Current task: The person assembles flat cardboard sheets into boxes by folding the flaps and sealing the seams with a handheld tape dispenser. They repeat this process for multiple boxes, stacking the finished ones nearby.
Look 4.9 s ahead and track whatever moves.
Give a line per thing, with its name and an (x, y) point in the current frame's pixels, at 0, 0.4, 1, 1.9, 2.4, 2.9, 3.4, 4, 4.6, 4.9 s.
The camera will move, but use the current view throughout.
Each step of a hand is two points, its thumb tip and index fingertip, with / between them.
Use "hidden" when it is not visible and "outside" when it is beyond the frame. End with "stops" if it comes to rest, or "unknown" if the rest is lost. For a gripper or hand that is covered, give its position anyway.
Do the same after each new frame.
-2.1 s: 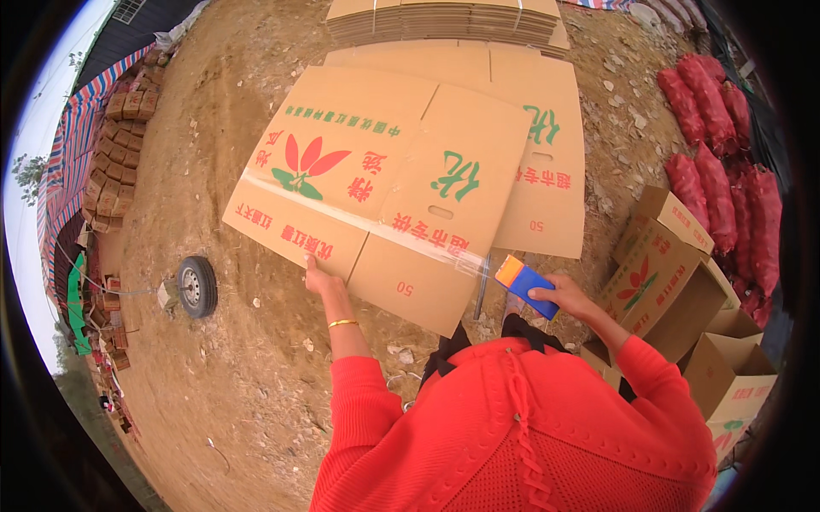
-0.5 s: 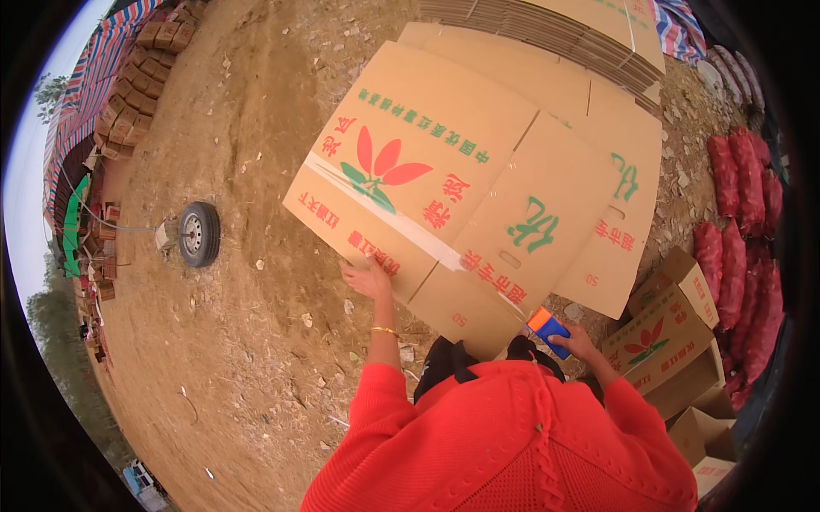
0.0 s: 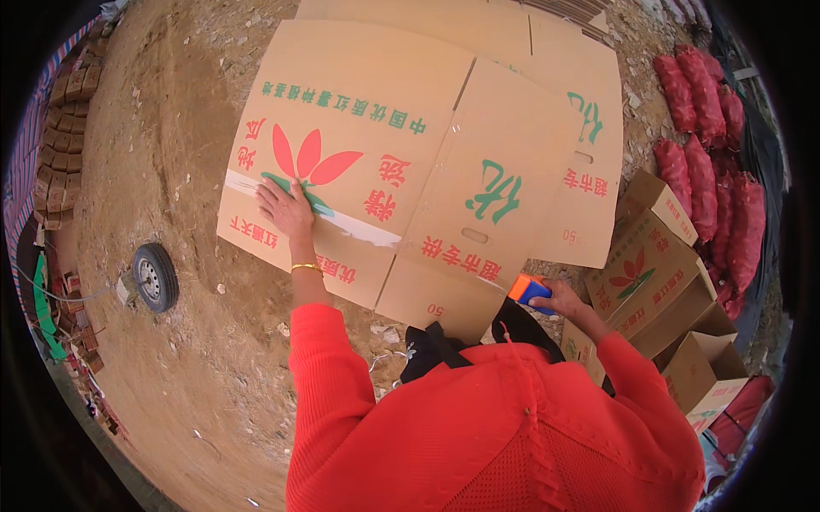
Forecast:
printed brown cardboard box: (392, 179) (401, 179) (389, 178) (385, 176) (384, 173) (380, 166) (380, 179) (419, 188) (439, 168) (454, 153)
blue and orange tape dispenser: (532, 293) (522, 291) (515, 288) (508, 285) (508, 294) (507, 304) (596, 208) (605, 189) stops
right hand: (531, 305)/(538, 291) (522, 306)/(527, 291) (517, 304)/(515, 285) (507, 304)/(503, 282) (495, 302)/(491, 285) (500, 305)/(510, 303) (579, 226)/(594, 215) (506, 265)/(495, 257) (538, 235)/(527, 217) (563, 275)/(552, 257)

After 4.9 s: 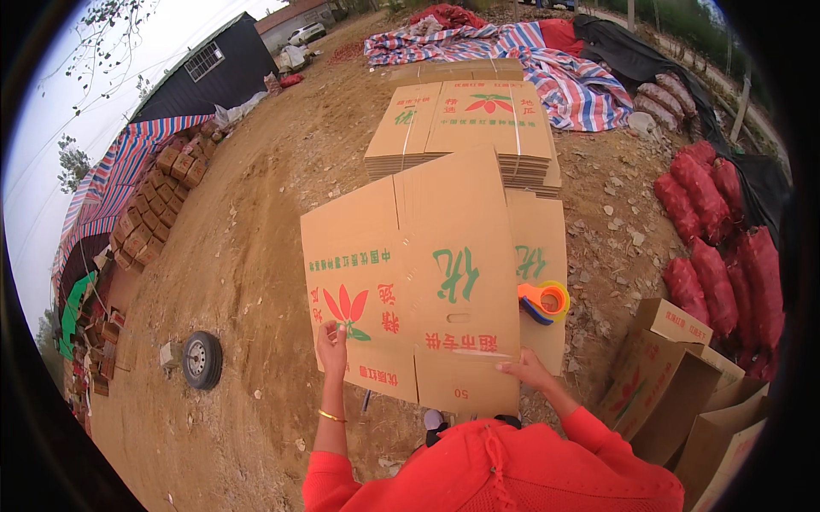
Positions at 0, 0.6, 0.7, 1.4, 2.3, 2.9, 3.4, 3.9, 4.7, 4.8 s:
printed brown cardboard box: (413, 282) (422, 349) (423, 351) (387, 420) (374, 478) (325, 468) (303, 498) (344, 492) (394, 489) (399, 486)
left hand: (341, 326)/(335, 322) (340, 304)/(329, 297) (336, 307)/(326, 301) (272, 405)/(289, 420) (412, 473)/(402, 485) outside (291, 507)/(253, 504) outside outside outside
right hand: (499, 366)/(493, 357) (517, 410)/(525, 406) (517, 409)/(528, 406) (503, 411)/(481, 403) (418, 486)/(400, 460) (336, 393)/(347, 383) (301, 459)/(303, 455) (313, 456)/(315, 448) (363, 465)/(362, 461) (368, 463)/(367, 460)

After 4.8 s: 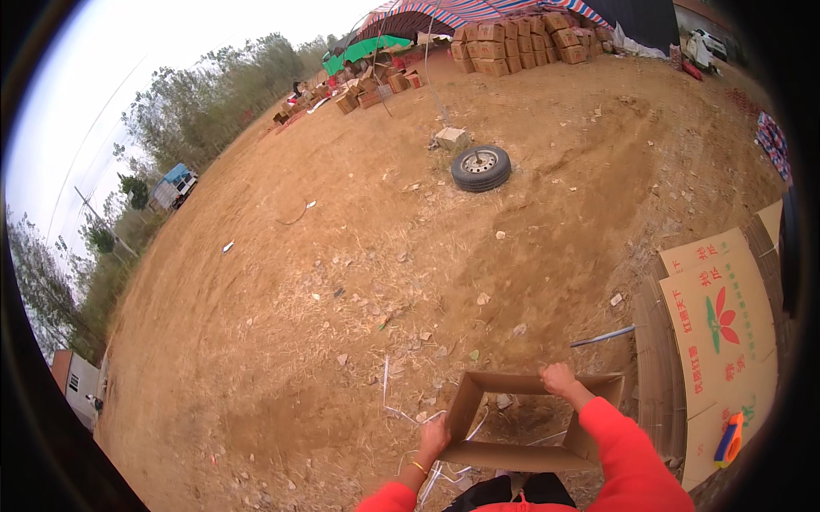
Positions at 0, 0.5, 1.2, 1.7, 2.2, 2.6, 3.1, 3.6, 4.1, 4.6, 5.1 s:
left hand: (448, 427)/(446, 414) (450, 432)/(443, 419) (503, 439)/(486, 417) (486, 450)/(488, 436) (447, 476)/(466, 463) (454, 466)/(462, 452) (471, 426)/(459, 418) (475, 430)/(463, 421) (476, 427)/(460, 419) (482, 423)/(459, 417) (488, 421)/(458, 412)
right hand: (545, 379)/(547, 376) (553, 376)/(551, 361) (564, 428)/(580, 406) (561, 434)/(569, 414) (566, 426)/(570, 411) (567, 424)/(571, 410) (572, 418)/(573, 409) (554, 399)/(550, 389) (535, 431)/(533, 412) (534, 434)/(533, 414) (529, 434)/(530, 413)

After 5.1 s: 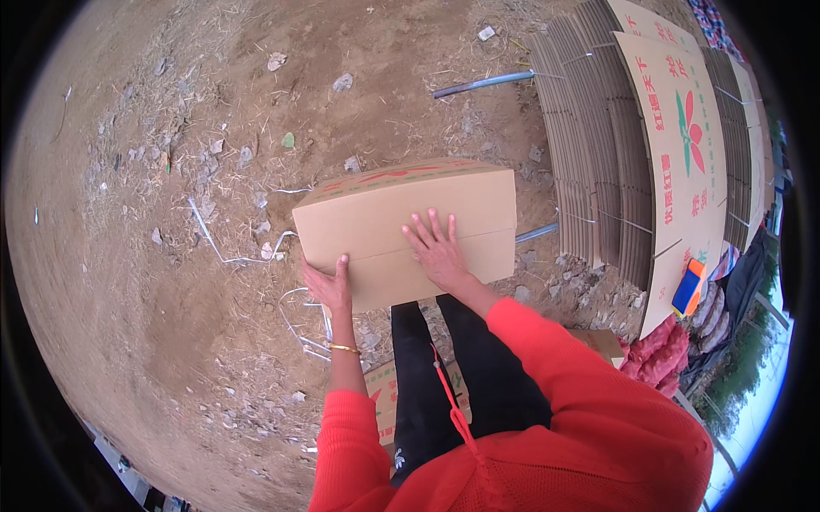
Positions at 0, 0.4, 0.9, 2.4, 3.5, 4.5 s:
printed brown cardboard box: (407, 236) (404, 236) (394, 235) (398, 234) (410, 229) (399, 221)
blue and orange tape dispenser: (689, 287) (689, 287) (689, 287) (667, 259) (464, 207) (411, 255)
left hand: (348, 255)/(301, 255) (343, 259)/(300, 255) (350, 259)/(287, 265) (378, 247)/(312, 250) (404, 238)/(336, 244) (357, 252)/(365, 240)
right hand: (416, 257)/(406, 227) (505, 209)/(524, 195) (487, 214)/(508, 204) (652, 281)/(655, 269) (477, 248)/(482, 224) (442, 283)/(452, 256)

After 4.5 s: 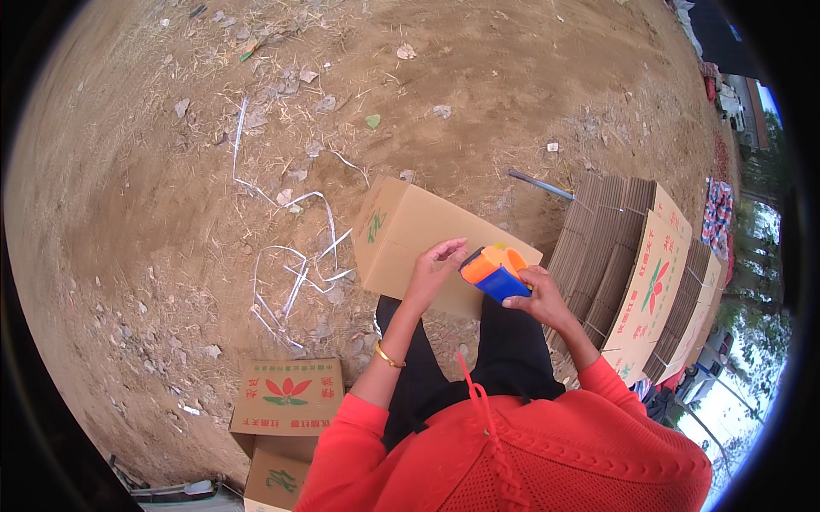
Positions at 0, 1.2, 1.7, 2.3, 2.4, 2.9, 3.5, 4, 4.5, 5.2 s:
blue and orange tape dispenser: (496, 274) (450, 271) (453, 277) (451, 275) (451, 275) (466, 280) (460, 281) (478, 290) (523, 304) (521, 305)
left hand: (462, 251)/(463, 246) (354, 210)/(354, 214) (379, 222)/(365, 216) (400, 231)/(384, 221) (409, 236)/(386, 220) (410, 236)/(385, 216) (432, 245)/(410, 216) (425, 241)/(399, 216) (413, 236)/(390, 210) (480, 267)/(474, 242)
right hand: (506, 302)/(518, 288) (462, 290)/(468, 287) (464, 294)/(474, 294) (460, 293)/(480, 291) (458, 291)/(478, 291) (466, 286)/(488, 287) (457, 284)/(479, 287) (477, 296)/(494, 298) (525, 309)/(534, 312) (521, 311)/(529, 309)

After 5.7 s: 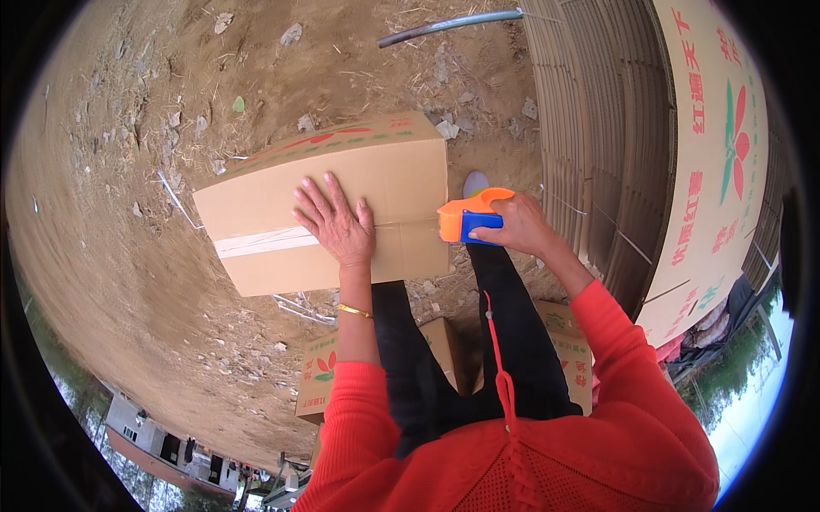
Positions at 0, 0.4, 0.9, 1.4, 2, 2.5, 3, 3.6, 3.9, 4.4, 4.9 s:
printed brown cardboard box: (331, 209) (347, 203) (369, 192) (387, 187) hidden hidden (361, 195) (323, 210) (281, 191) (253, 185) (253, 185)
blue and orange tape dispenser: (473, 218) (481, 219) (474, 211) (463, 185) (457, 183) (459, 206) (454, 180) (466, 163) (397, 68) (300, 175) (319, 230)
left hand: (362, 198)/(327, 174) (394, 209)/(355, 189) (418, 207)/(379, 181) (414, 210)/(374, 184) unknown
right hand: (477, 235)/(498, 216) (487, 238)/(497, 217) (486, 230)/(495, 210) (472, 201)/(478, 186) (461, 197)/(474, 187) (443, 206)/(446, 210) (435, 185)/(451, 187) (452, 170)/(471, 183) (381, 84)/(415, 88) (305, 201)/(335, 179) (331, 273)/(354, 237)

